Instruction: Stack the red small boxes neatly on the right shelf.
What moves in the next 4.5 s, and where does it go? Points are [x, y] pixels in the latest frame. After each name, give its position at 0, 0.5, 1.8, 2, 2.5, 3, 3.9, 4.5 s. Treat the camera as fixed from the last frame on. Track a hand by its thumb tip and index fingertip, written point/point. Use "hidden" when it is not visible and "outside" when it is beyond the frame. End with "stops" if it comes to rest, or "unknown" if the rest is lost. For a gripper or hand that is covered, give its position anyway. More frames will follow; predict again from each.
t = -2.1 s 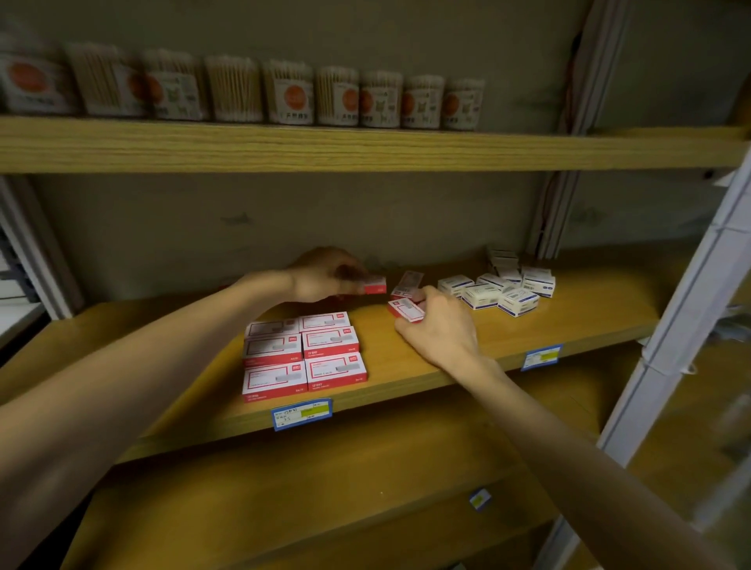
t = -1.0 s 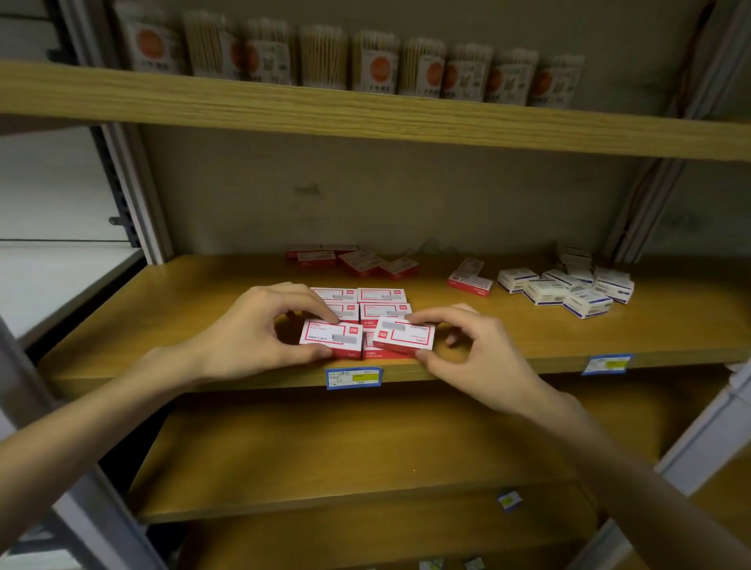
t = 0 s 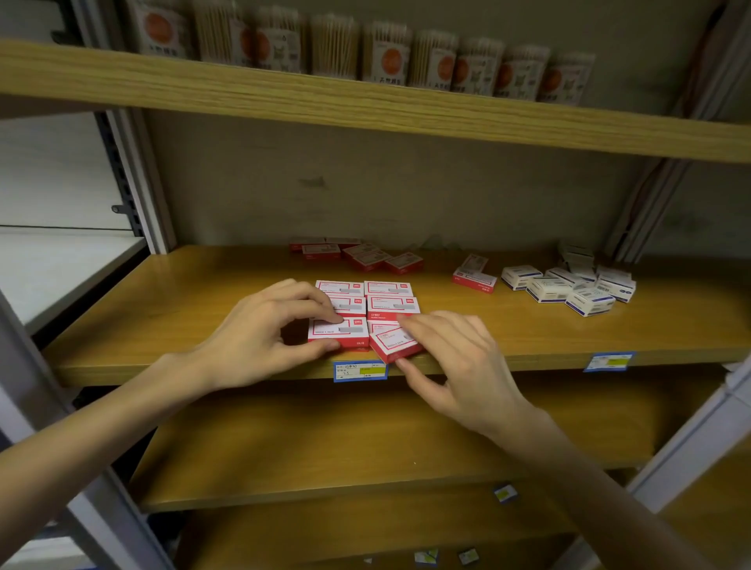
small red and white box: [339, 331] [339, 328] [338, 295] stops
small red and white box: [397, 342] [400, 327] [390, 297] stops
small red and white box: [322, 250] [322, 250] [322, 250] [322, 250] [303, 260] [285, 292] [322, 321] [334, 322]
small red and white box: [404, 262] [404, 262] [404, 262] [404, 262] [415, 269] [427, 282] [449, 308] [406, 329]
left hand: [336, 342]/[340, 320] [336, 338]/[341, 307] [301, 261]/[307, 252] [299, 262]/[309, 236] [297, 280]/[296, 259] [278, 302]/[279, 279] [306, 337]/[314, 318] [320, 337]/[326, 327]
right hand: [400, 360]/[405, 321] [406, 340]/[411, 318] [434, 278]/[418, 254] [419, 279]/[405, 258] [419, 280]/[422, 264] [441, 289]/[437, 279] [443, 319]/[450, 294] [419, 340]/[411, 320]

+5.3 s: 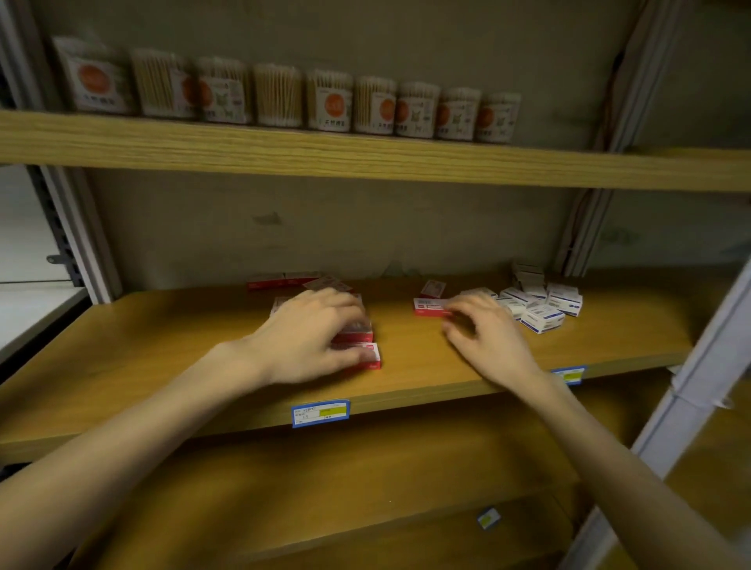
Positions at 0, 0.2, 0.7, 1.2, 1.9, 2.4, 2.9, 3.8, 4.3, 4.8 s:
small red and white box: [433, 288] [433, 288] [442, 287] [434, 303] [444, 325] [403, 327] [288, 349] [306, 352] stops
small red and white box: [432, 307] [440, 309] [467, 313] [467, 324] [496, 339] [477, 339] [381, 355] [365, 359] [356, 357] [360, 347]
left hand: [378, 350]/[373, 324] [423, 319]/[415, 296] [450, 303]/[450, 288] [445, 306]/[439, 301] [459, 341]/[451, 294] [400, 343]/[411, 302] [276, 365]/[288, 343] [291, 368]/[302, 349] [287, 369]/[296, 351] [290, 365]/[301, 346]
right hand: [443, 322]/[443, 303] [449, 318]/[448, 295] [465, 323]/[462, 304] [466, 332]/[467, 314] [485, 346]/[491, 315] [473, 348]/[471, 326] [380, 364]/[387, 341] [364, 380]/[361, 344] [358, 369]/[356, 338] [343, 356]/[358, 334]

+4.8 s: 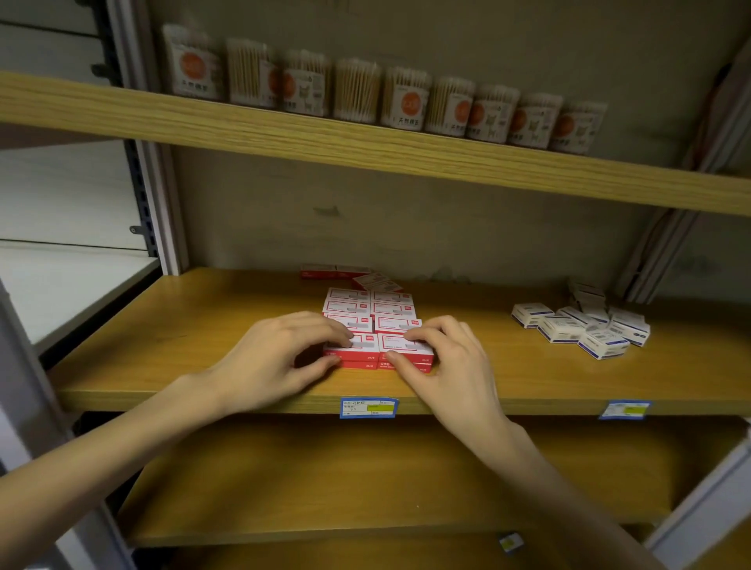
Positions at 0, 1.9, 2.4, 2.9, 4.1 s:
right hand: [390, 354]/[406, 334] [412, 291]/[403, 299] [414, 299]/[404, 312] [418, 289]/[428, 318] [394, 277]/[387, 298]

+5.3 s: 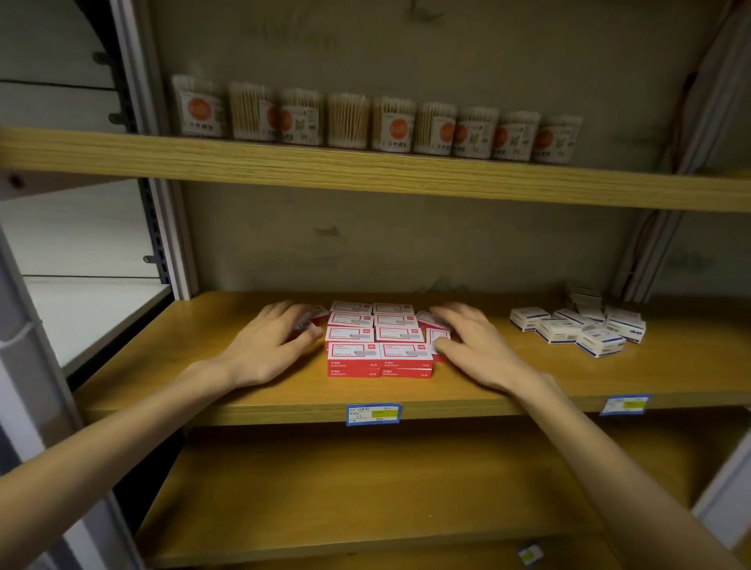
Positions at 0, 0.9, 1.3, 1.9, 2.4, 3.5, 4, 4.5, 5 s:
small red and white box: [312, 316] [298, 333] [302, 342] [302, 342] [302, 342] [302, 342] [302, 342] [302, 342] [290, 338]
small red and white box: hidden [299, 358] [310, 355] [299, 374] [294, 367] [276, 391] stops
small red and white box: [437, 340] [454, 357] [453, 357] [454, 361] hidden hidden [452, 356] [472, 340] [427, 352]
small red and white box: [429, 320] [466, 337] [477, 345] [504, 352] [466, 373] [418, 383] [418, 372] stops
left hand: [323, 329]/[315, 304] [302, 360]/[294, 315] [311, 358]/[299, 316] [302, 380]/[292, 325] [293, 372]/[296, 329] [354, 374]/[348, 350] [365, 367]/[345, 325] [294, 342]/[284, 336] [282, 342]/[275, 325]
right hand: [428, 338]/[430, 310] [448, 369]/[459, 331] [447, 368]/[468, 319] [496, 364]/[500, 330] [470, 392]/[465, 348] [430, 393]/[424, 368] [424, 373]/[432, 329] [473, 355]/[478, 322] [429, 373]/[429, 344]

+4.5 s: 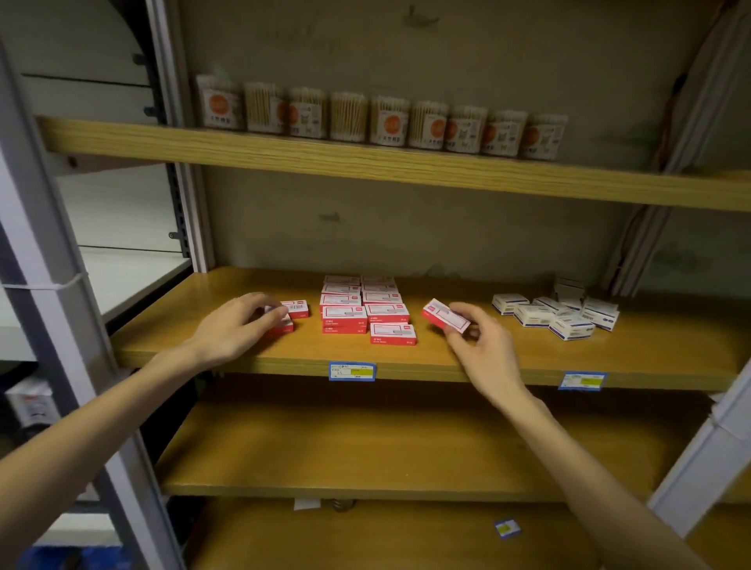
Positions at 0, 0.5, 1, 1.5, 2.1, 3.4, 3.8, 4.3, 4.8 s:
small red and white box: [293, 309] [284, 304] [280, 289] [339, 335] [349, 334] [343, 336] stops
small red and white box: [280, 324] [280, 324] [280, 324] [280, 324] [280, 324] [335, 324] [344, 326] stops
small red and white box: [446, 316] [404, 324] [414, 334] [387, 333] [397, 331] [394, 328] [397, 327] [394, 331] [390, 330]
left hand: [288, 308]/[282, 305] [279, 310]/[275, 296] [281, 298]/[283, 283] [337, 351]/[348, 328] [338, 347]/[350, 338] [355, 339]/[350, 322] [357, 348]/[308, 293] [352, 345]/[326, 301] [355, 344]/[329, 299]
right hand: [445, 328]/[452, 301] [402, 341]/[406, 317] [407, 345]/[413, 322] [389, 353]/[391, 324] [393, 341]/[403, 320] [387, 341]/[398, 314] [370, 342]/[394, 310] [385, 345]/[418, 309] [377, 338]/[400, 300]

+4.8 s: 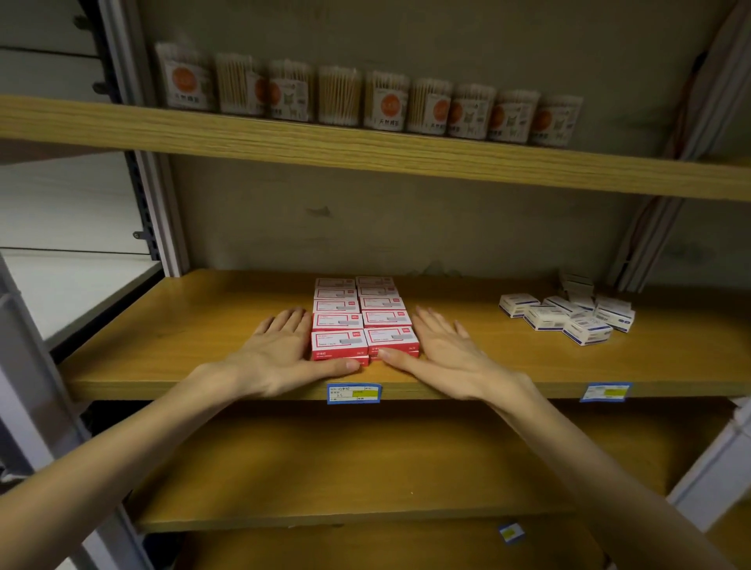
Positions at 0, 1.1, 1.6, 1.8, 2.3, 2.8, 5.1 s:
left hand: [357, 363]/[322, 305] [356, 364]/[327, 300] [365, 299]/[334, 267] [380, 284]/[344, 274] [355, 261]/[345, 274] [372, 294]/[347, 279] [347, 289]/[324, 281]
right hand: [381, 353]/[402, 305] [374, 352]/[384, 304] [371, 287]/[375, 280] [360, 290]/[363, 291] [383, 253]/[377, 266] [361, 295]/[361, 292] [372, 287]/[383, 283]

